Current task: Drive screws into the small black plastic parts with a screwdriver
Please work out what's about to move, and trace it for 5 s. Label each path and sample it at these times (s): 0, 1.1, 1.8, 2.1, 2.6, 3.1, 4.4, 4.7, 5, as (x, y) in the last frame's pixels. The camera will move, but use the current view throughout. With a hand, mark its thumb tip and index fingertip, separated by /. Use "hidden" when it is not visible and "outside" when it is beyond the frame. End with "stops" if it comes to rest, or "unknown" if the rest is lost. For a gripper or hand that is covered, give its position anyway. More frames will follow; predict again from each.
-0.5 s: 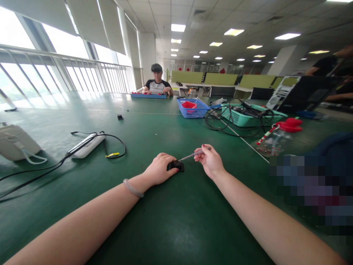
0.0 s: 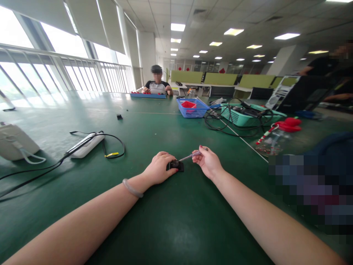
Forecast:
clear-handled screwdriver: (194, 154) (191, 160) (191, 160) (187, 161) (184, 167) (183, 161) (184, 163) (197, 152) (193, 153)
right hand: (198, 145)/(200, 149) (190, 158)/(190, 156) (190, 158)/(187, 148) (187, 161)/(182, 153) (185, 170)/(177, 164) (181, 165)/(180, 160) (181, 166)/(182, 160) (198, 147)/(201, 146) (190, 151)/(193, 150)

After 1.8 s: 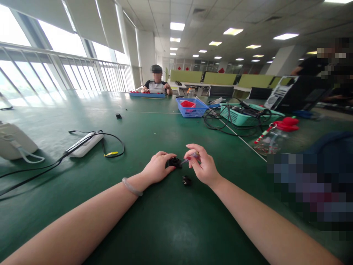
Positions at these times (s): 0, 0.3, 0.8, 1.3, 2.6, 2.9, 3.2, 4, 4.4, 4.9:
clear-handled screwdriver: (190, 158) (186, 159) (183, 165) (182, 160) (183, 161) (196, 150) (191, 152) (187, 157) (204, 145) (203, 149)
left hand: (174, 167)/(177, 157) (174, 167)/(177, 158) (175, 167)/(177, 159) (176, 168)/(177, 159) (175, 169)/(177, 159) (175, 169)/(177, 158) (176, 169)/(177, 157) (176, 167)/(178, 158) (163, 154)/(169, 146) (173, 161)/(177, 155)
right hand: (188, 157)/(186, 146) (186, 159)/(181, 152) (184, 168)/(176, 163) (180, 164)/(179, 158) (180, 164)/(181, 159) (197, 146)/(200, 145) (189, 150)/(192, 149) (185, 157)/(185, 155) (209, 140)/(211, 140) (209, 141)/(211, 141)

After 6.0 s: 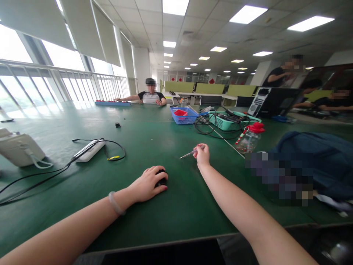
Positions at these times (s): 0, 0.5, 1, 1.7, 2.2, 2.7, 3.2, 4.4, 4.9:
black plastic housing: (162, 174) (102, 172) (97, 171) (97, 171) (97, 171) (97, 171) (97, 170) (142, 166) (165, 158)
small black plastic insert with metal contacts: (162, 183) (90, 184) (85, 181) (91, 161) hidden hidden hidden hidden hidden
small black plastic cover: hidden hidden (75, 183) (83, 179) (81, 177) (78, 175) (93, 168) hidden hidden
left hand: (167, 187)/(167, 181) (100, 185)/(105, 174) (88, 184)/(93, 175) (90, 161)/(91, 156) (95, 170)/(98, 163) (84, 174)/(83, 166) (98, 173)/(102, 162) (142, 168)/(146, 161) (166, 160)/(170, 148)
right hand: (197, 145)/(199, 146) (194, 146)/(196, 146) (192, 146)/(194, 146) (191, 146)/(194, 146) (190, 145)/(193, 145) (190, 146)/(193, 145) (190, 146)/(193, 145) (185, 150)/(185, 145) (185, 148)/(183, 155)

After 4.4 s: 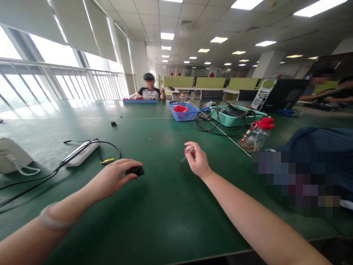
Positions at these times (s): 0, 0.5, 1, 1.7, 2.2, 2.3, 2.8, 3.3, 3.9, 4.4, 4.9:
clear-handled screwdriver: (189, 152) (185, 156) (175, 173) (172, 173) (172, 173) (171, 174) (170, 176) (172, 174) (173, 171) (174, 165) (178, 159)
black plastic housing: (136, 172) (163, 160) stops
left hand: (136, 174)/(141, 165) (165, 162)/(169, 148) (162, 163)/(164, 154) (161, 163)/(164, 154) (162, 163)/(164, 154) (162, 163)/(164, 155) (162, 163)/(165, 155) (162, 163)/(166, 155) (162, 164)/(165, 155) (162, 164)/(164, 151) (163, 163)/(165, 151)
right hand: (186, 152)/(185, 145) (186, 149)/(183, 157) (173, 172)/(170, 173) (169, 173)/(169, 175) (168, 176)/(169, 176) (167, 176)/(169, 177) (166, 178)/(165, 176) (168, 174)/(167, 175) (169, 171)/(168, 172) (171, 166)/(168, 168) (174, 160)/(171, 161)

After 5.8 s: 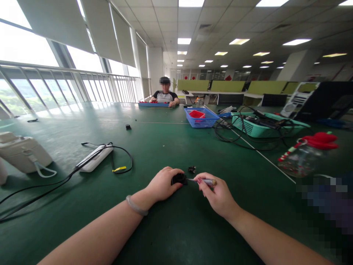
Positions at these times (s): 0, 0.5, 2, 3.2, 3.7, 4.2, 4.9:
clear-handled screwdriver: (203, 180) (202, 185) (199, 187) (209, 169) (208, 171) (207, 173) (212, 164)
small black plastic insert with metal contacts: (192, 170) (192, 170) (192, 170) (192, 170) (191, 175) (186, 183) hidden
left hand: (181, 184)/(184, 174) (181, 185)/(184, 174) (183, 187)/(186, 175) (172, 173)/(173, 172) (185, 189)/(188, 175) (185, 191)/(184, 175) (186, 193)/(185, 183)
right hand: (198, 180)/(194, 183) (197, 184)/(194, 188) (195, 186)/(191, 187) (209, 166)/(203, 170) (207, 166)/(203, 173) (209, 167)/(203, 175) (217, 159)/(211, 163)

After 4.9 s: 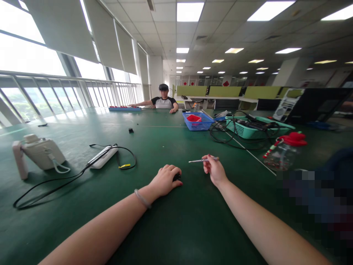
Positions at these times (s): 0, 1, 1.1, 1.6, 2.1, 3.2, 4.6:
black plastic housing: (176, 177) (99, 180) (98, 184) (94, 188) (93, 189) (92, 189) (97, 187)
small black plastic insert with metal contacts: hidden hidden (100, 175) (90, 175) (92, 183) hidden hidden
left hand: (183, 184)/(181, 176) (106, 181)/(106, 174) (102, 179)/(104, 172) (90, 178)/(92, 171) (91, 185)/(95, 177) (88, 191)/(95, 180) (102, 191)/(108, 177)
right hand: (208, 154)/(203, 159) (204, 156)/(201, 162) (204, 157)/(200, 162) (203, 158)/(199, 162) stops

